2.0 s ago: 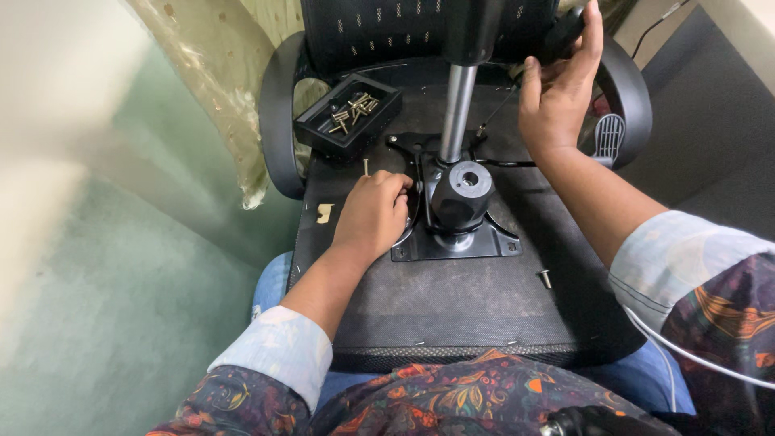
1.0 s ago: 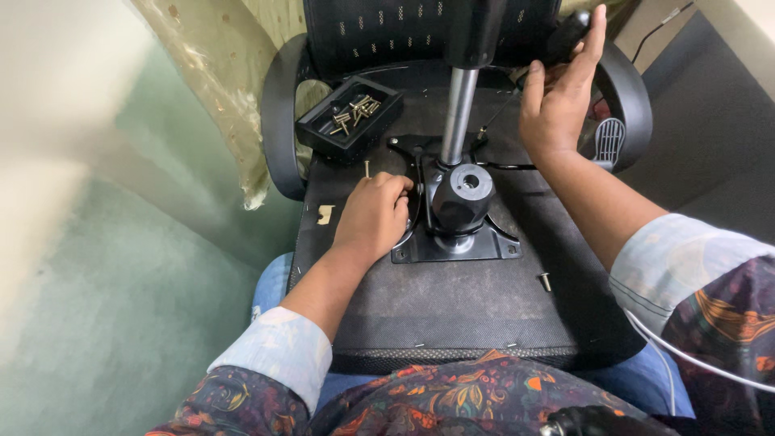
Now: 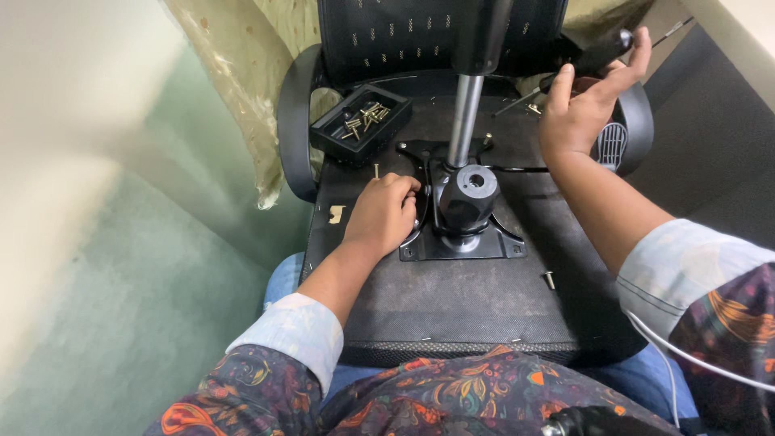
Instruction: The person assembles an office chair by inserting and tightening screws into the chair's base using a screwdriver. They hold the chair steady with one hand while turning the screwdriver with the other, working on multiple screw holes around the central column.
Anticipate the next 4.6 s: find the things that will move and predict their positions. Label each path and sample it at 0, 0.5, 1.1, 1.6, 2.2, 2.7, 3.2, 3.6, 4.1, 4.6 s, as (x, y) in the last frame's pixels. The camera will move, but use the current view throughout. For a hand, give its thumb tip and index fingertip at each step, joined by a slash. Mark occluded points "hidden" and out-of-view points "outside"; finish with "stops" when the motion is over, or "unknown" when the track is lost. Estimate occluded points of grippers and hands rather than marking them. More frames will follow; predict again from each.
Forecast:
black-handled screwdriver: (581, 68) (601, 131) (505, 170) (503, 188) stops
left hand: (410, 198)/(416, 188) (412, 191)/(416, 180) (430, 194)/(424, 176) (411, 192)/(418, 186) (422, 189)/(420, 181) stops
right hand: (568, 83)/(644, 45) (626, 124)/(695, 115) (495, 171)/(526, 147) (521, 129)/(535, 135) (482, 125)/(489, 118) (484, 137)/(492, 128) (482, 135)/(498, 127) (486, 138)/(487, 128) (483, 137)/(495, 130) (490, 139)/(486, 132)

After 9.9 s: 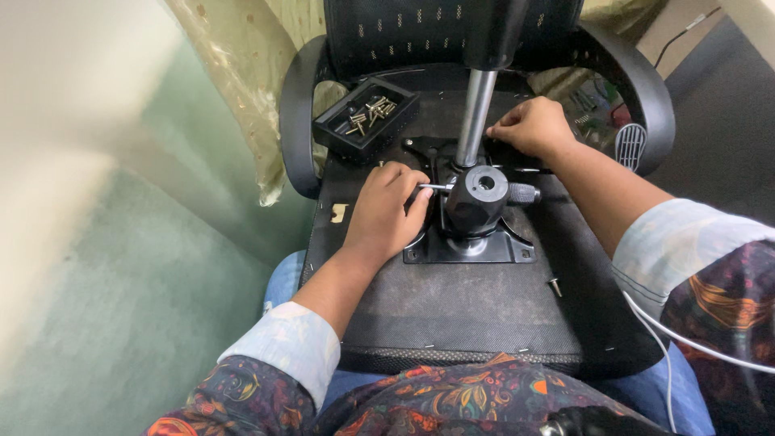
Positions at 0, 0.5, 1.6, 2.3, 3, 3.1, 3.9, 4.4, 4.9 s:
small metal screw: (489, 133) (490, 132) (490, 131) (492, 129) (488, 133) (488, 132) (491, 133) (495, 120) (488, 117)
left hand: (428, 194)/(426, 183) (428, 194)/(426, 184) (428, 195)/(426, 184) (427, 194)/(425, 183) (425, 194)/(423, 183) (426, 195)/(424, 183) (428, 194)/(424, 180) (430, 192)/(423, 177) (423, 185)/(418, 169)
right hand: (493, 135)/(506, 131) (499, 137)/(496, 127) (498, 137)/(494, 127) (497, 134)/(496, 125) (494, 136)/(500, 129) (491, 136)/(493, 125) (493, 137)/(496, 129) (500, 125)/(494, 116) (487, 113)/(490, 111)

